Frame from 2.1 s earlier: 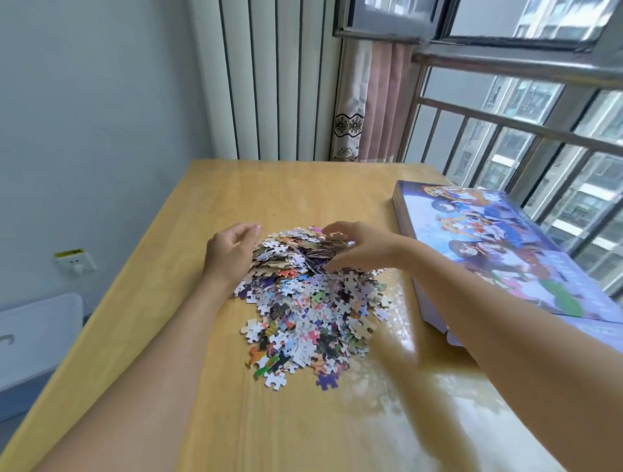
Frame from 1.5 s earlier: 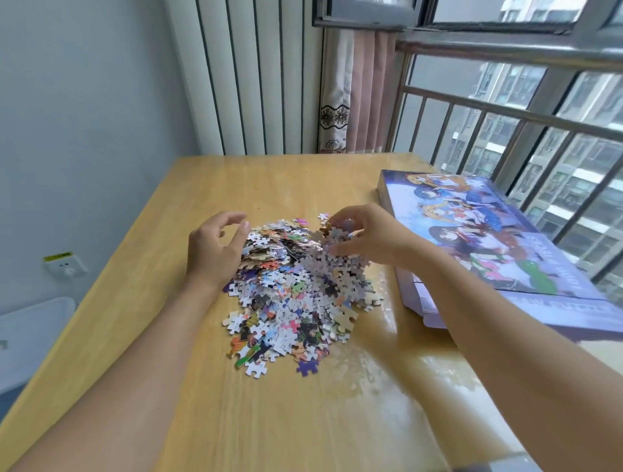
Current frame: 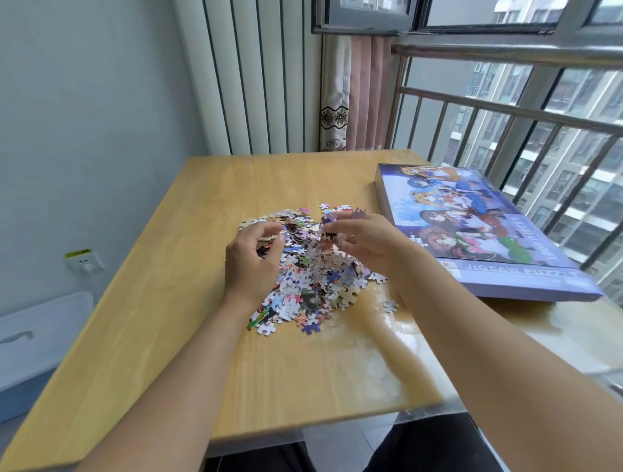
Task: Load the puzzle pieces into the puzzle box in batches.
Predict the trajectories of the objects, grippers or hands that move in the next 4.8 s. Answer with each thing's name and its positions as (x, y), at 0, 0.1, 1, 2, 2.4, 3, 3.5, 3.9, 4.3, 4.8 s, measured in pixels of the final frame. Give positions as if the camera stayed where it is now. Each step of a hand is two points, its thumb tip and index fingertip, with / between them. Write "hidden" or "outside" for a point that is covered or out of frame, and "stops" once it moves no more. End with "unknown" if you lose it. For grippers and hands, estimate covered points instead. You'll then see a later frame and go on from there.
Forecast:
purple puzzle box: (462, 222) (462, 222) (460, 219) (494, 180) (495, 173) (471, 208) (471, 223) stops
pile of puzzle pieces: (304, 272) (304, 272) (304, 272) (304, 272) (304, 272) (304, 272) (304, 272) (317, 266) (300, 267) (303, 267)
handful of puzzle pieces: (339, 224) (338, 232) (457, 215) (497, 194) (486, 193) hidden hidden hidden hidden hidden
left hand: (278, 235)/(282, 228) (280, 236)/(284, 229) (409, 283)/(421, 254) (456, 143)/(453, 156) (450, 131)/(460, 134) (432, 232)/(434, 234) (341, 235)/(349, 228) (307, 248)/(294, 232) (281, 253)/(279, 242) (296, 278)/(301, 269)
right hand: (325, 231)/(327, 223) (329, 230)/(331, 229) (474, 189)/(434, 210) outside/(537, 145) (552, 166)/(536, 173) (472, 280)/(447, 277) (373, 313)/(381, 318) (328, 271)/(371, 253) (300, 300)/(335, 248) (316, 287)/(328, 254)

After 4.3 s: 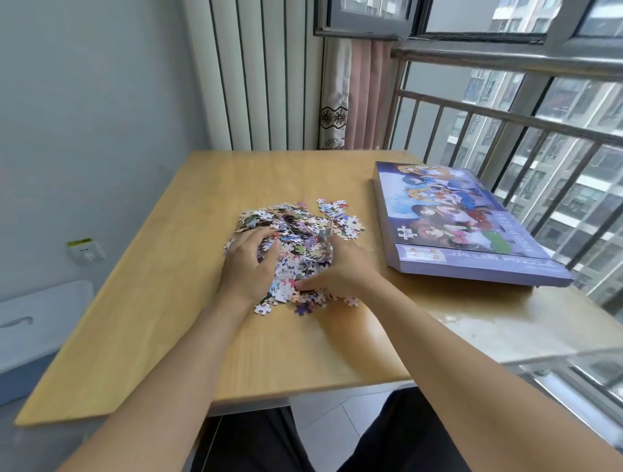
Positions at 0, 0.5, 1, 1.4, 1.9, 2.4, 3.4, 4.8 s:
purple puzzle box: (453, 219) (453, 219) (453, 219) (453, 219) (453, 219) (453, 219) (453, 219) (487, 188)
pile of puzzle pieces: (294, 253) (295, 253) (294, 254) (290, 258) (291, 260) (312, 249) stops
handful of puzzle pieces: hidden hidden hidden (307, 256) (318, 245) (328, 238) (357, 225) (493, 206)
left hand: (276, 240)/(275, 231) (289, 263)/(294, 256) (294, 261)/(296, 259) (295, 256)/(294, 257) (286, 247)/(282, 252) (321, 223)/(308, 209) (344, 219)/(340, 211) (451, 152)/(457, 151)
right hand: (293, 283)/(327, 238) (308, 272)/(321, 244) (298, 276)/(303, 239) (297, 278)/(293, 250) (309, 252)/(314, 241) (320, 215)/(315, 223) (356, 210)/(350, 213) (504, 197)/(491, 186)

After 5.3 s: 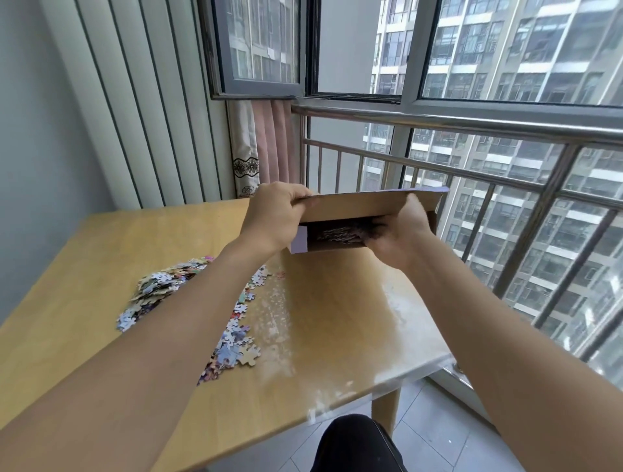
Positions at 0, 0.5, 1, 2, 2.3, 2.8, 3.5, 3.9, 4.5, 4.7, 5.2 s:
purple puzzle box: (365, 216) (372, 197) (354, 175) (359, 257) stops
pile of puzzle pieces: (185, 302) (185, 302) (185, 302) (185, 302) (185, 302) (175, 315) (170, 316) (175, 317) (183, 314) stops
handful of puzzle pieces: hidden hidden hidden hidden hidden hidden hidden (210, 284) (207, 277) (214, 272) (220, 262)
left hand: (312, 194)/(318, 197) (309, 179)/(317, 174) (306, 160)/(290, 134) (302, 306)/(307, 290) (206, 265)/(200, 260) (158, 272)/(150, 267) (185, 290)/(167, 267) (190, 293)/(177, 265) (183, 283)/(180, 270) (182, 281)/(178, 268) (175, 274)/(172, 267)
right hand: (395, 195)/(361, 209) (379, 221)/(368, 222) (363, 174)/(357, 172) (300, 243)/(288, 247) (260, 276)/(274, 284) (224, 242)/(252, 245) (217, 316)/(236, 264) (194, 308)/(213, 262) (204, 286)/(205, 267) (211, 278)/(215, 269) (216, 257)/(217, 261)

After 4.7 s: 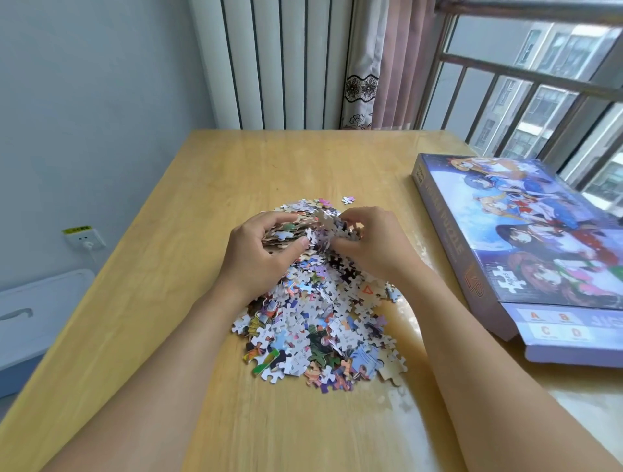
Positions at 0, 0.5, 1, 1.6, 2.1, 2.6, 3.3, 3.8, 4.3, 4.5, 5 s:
purple puzzle box: (524, 245) (524, 245) (524, 245) (524, 245) (524, 245) (529, 225) (582, 200) (586, 201) (533, 220) (525, 241) (525, 241)
handful of puzzle pieces: (339, 230) (356, 220) (376, 231) (401, 258) (498, 260) outside outside (614, 237) hidden hidden hidden
left hand: (305, 237)/(300, 218) (298, 227)/(293, 215) (309, 230)/(306, 216) (366, 250)/(362, 230) (466, 350)/(458, 272) (593, 272)/(527, 288) (617, 157)/(576, 174) (610, 154)/(573, 182) (532, 279)/(537, 280) (496, 315)/(510, 302) (285, 235)/(256, 217)
right hand: (335, 237)/(339, 224) (353, 213)/(352, 218) (369, 216)/(367, 221) (396, 238)/(383, 244) (494, 245)/(475, 245) outside/(605, 253) outside outside (618, 285)/(588, 312) (568, 290)/(541, 303) (365, 282)/(371, 277)

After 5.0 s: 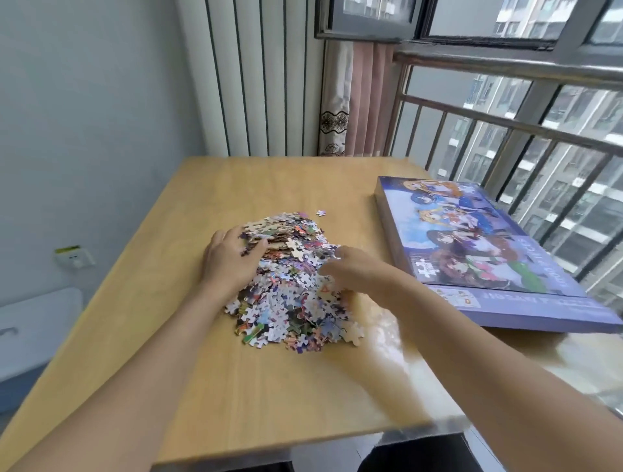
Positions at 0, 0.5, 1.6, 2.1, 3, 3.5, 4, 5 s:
purple puzzle box: (472, 245) (472, 245) (472, 245) (472, 245) (472, 245) (472, 245) (472, 245) (454, 227)
handful of puzzle pieces: hidden hidden (271, 231) (273, 231) (275, 213) (272, 222) (303, 231) (455, 239)
left hand: (265, 238)/(241, 226) (269, 247)/(258, 223) (259, 246)/(259, 226) (257, 243)/(255, 224) (262, 239)/(255, 219) (252, 232)/(253, 228) (249, 233)/(249, 225) (441, 293)/(451, 289)
right hand: (327, 270)/(334, 269) (297, 214)/(308, 207) (274, 235)/(276, 215) (274, 234)/(275, 218) (280, 216)/(286, 225) (280, 220)/(283, 230) (304, 224)/(299, 231) (461, 230)/(447, 233)

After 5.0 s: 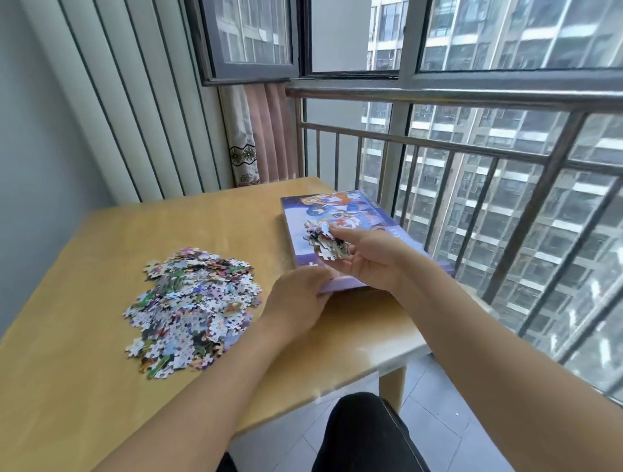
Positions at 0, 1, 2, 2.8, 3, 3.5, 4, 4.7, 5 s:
purple puzzle box: (350, 229) (362, 190) (349, 157) (352, 229) (361, 240) stops
pile of puzzle pieces: (193, 309) (193, 309) (193, 309) (193, 309) (193, 309) (195, 309) (200, 315) (198, 322) (195, 318)
handful of puzzle pieces: (326, 240) (357, 207) hidden hidden hidden hidden hidden hidden hidden
left hand: (329, 287)/(337, 281) (322, 166)/(319, 174) (286, 154)/(281, 144) (307, 273)/(308, 260) (247, 262)/(248, 250) (178, 284)/(171, 277) (196, 298)/(186, 273) (205, 305)/(198, 292) (203, 294)/(192, 277)
right hand: (326, 232)/(321, 236) (374, 202)/(363, 186) (373, 166)/(369, 171) (313, 289)/(318, 292) (259, 325)/(262, 284) (222, 335)/(224, 272) (230, 304)/(225, 283) (194, 298)/(201, 269) (203, 336)/(202, 275)

